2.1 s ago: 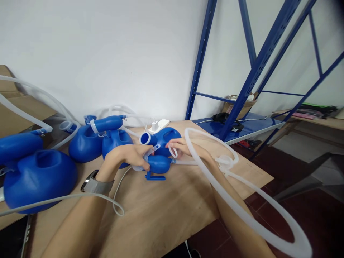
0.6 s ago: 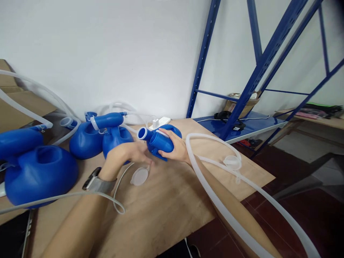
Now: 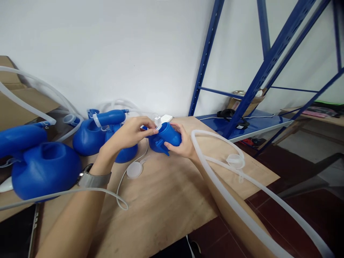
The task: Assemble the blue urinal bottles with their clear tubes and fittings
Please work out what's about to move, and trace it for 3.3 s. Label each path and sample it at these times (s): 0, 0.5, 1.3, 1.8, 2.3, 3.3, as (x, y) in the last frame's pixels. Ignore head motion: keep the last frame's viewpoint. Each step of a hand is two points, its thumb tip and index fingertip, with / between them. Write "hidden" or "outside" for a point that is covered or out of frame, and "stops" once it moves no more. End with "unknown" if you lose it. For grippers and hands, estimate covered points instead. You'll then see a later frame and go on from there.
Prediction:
blue urinal receiver cup with handle: (170, 135) (168, 142) (163, 150) (162, 142) (161, 151) (161, 153)
white sealing ring: (159, 128) (158, 133) (154, 146) (155, 136) (154, 142) (151, 152)
long clear tube: (224, 191) (217, 194) (214, 193) (219, 195) (215, 196) (224, 191)
left hand: (159, 130)/(155, 132) (163, 139)/(163, 127) (165, 120)/(166, 136) (156, 108)/(163, 120) (164, 114)/(173, 127) (148, 154)/(140, 147)
right hand: (163, 144)/(169, 123) (160, 150)/(164, 129) (155, 158)/(155, 135) (156, 151)/(160, 131) (153, 158)/(153, 137) (158, 162)/(154, 143)

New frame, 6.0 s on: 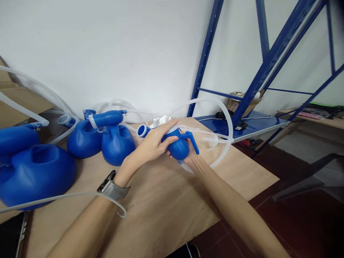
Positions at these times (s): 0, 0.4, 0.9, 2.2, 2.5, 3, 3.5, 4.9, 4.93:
blue urinal receiver cup with handle: (178, 145) (173, 146) (165, 145) (167, 146) (165, 147) (160, 152) (158, 160) (166, 169) (166, 169)
blue urinal bottle: (171, 136) (171, 136) (171, 136) (171, 136) (171, 136) (171, 136) (171, 136) (161, 139) (160, 139)
clear round lid with strap: (171, 130) (166, 130) (155, 129) (161, 134) (159, 135) (149, 147) (139, 165) (150, 168) (150, 168)
long clear tube: (230, 123) (211, 132) (220, 126) (211, 121) (209, 121) (210, 119) (219, 117) (193, 149) (198, 147)
clear tube connector cap: (213, 140) (213, 140) (213, 140) (213, 140) (213, 140) (201, 134) (196, 132) (115, 107) (117, 111)
left hand: (179, 136)/(179, 120) (179, 137)/(176, 127) (167, 128)/(163, 131) (166, 138)/(162, 139) (170, 135)/(169, 134) (155, 158)/(160, 143) (153, 170)/(161, 150) (125, 110)/(122, 109) (126, 115)/(122, 112)

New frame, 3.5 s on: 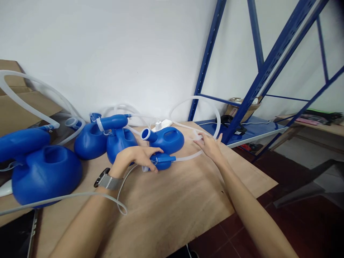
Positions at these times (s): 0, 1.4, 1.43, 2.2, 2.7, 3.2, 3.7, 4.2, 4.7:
blue urinal receiver cup with handle: (161, 161) (169, 170) stops
blue urinal bottle: (168, 140) (163, 142) (163, 142) (165, 147) (165, 147) (165, 147) (165, 148) (170, 150) (178, 155)
clear round lid with strap: (146, 166) (157, 168) stops
long clear tube: (218, 122) (194, 152) (199, 150) (234, 152) (231, 149) (235, 151) (234, 150) (233, 151) (220, 152)
clear tube connector cap: (197, 135) (127, 113) (128, 117) (149, 139) (150, 139) (153, 137) (152, 137) (150, 133) (153, 132)
left hand: (156, 172)/(163, 152) (132, 115)/(128, 114) (132, 119)/(128, 116) (150, 146)/(149, 137) (148, 148)/(148, 132) (153, 141)/(148, 141) (152, 141)/(149, 135) (155, 145)/(149, 133) (154, 140)/(154, 132)
right hand: (195, 140)/(197, 134) (165, 137)/(165, 127) (165, 137)/(165, 127) (163, 138)/(164, 129) (162, 136)/(164, 130) (162, 137)/(164, 131) (163, 136)/(165, 132) (162, 138)/(171, 139) (172, 145)/(166, 137)

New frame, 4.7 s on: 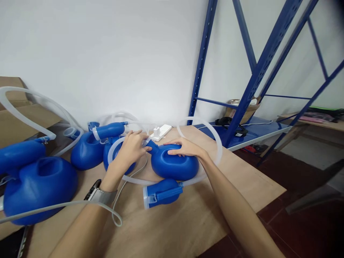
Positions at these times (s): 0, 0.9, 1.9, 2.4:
long clear tube: (218, 158) (208, 158) (207, 160) (206, 159)
clear tube connector cap: (146, 140) (151, 139) stops
left hand: (150, 147)/(150, 139) (155, 144)/(153, 139) (158, 142)/(151, 138) (158, 141)/(149, 142)
right hand: (168, 152)/(163, 144) (157, 147)/(151, 130) (157, 151)/(151, 134) (159, 149)/(151, 135)

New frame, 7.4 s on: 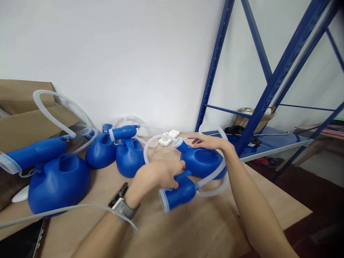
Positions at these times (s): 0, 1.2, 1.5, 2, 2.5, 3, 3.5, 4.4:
blue urinal receiver cup with handle: hidden (184, 137) (200, 143) (196, 143) (195, 145) (193, 145) (191, 153) (194, 152)
blue urinal bottle: (202, 161) (210, 162) (211, 169) (205, 171) (205, 171) (194, 163) (196, 172) (200, 178)
clear round lid with strap: hidden (171, 130) (189, 134) (188, 138) (191, 149) (188, 147) (184, 160) (195, 161)
long clear tube: hidden (280, 162) (325, 229) (293, 170) (224, 180) (222, 182) (223, 185) (206, 200)
right hand: (190, 145)/(186, 137) (210, 157)/(203, 148) (206, 153)/(195, 147) (201, 148)/(189, 140) (201, 154)/(187, 138) (200, 150)/(186, 136) (199, 159)/(183, 145) (187, 145)/(183, 144)

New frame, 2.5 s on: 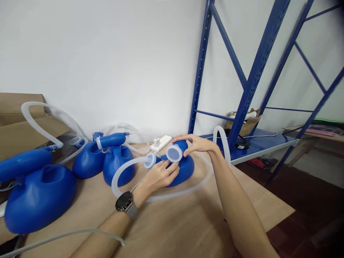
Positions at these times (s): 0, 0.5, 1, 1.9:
blue urinal receiver cup with handle: (178, 150) (175, 149) (172, 157) (175, 156)
blue urinal bottle: (178, 171) (173, 167) (176, 176) (180, 182)
clear round lid with strap: (174, 153) (171, 151) (165, 165) (176, 165)
long clear tube: (204, 182) (202, 184) (201, 187) (185, 203)
left hand: (173, 169)/(177, 168) (168, 152)/(160, 140) (167, 167)/(157, 160) (167, 170)/(159, 163)
right hand: (182, 157)/(171, 143) (180, 154)/(170, 141) (177, 162)/(165, 150) (166, 149)/(167, 149)

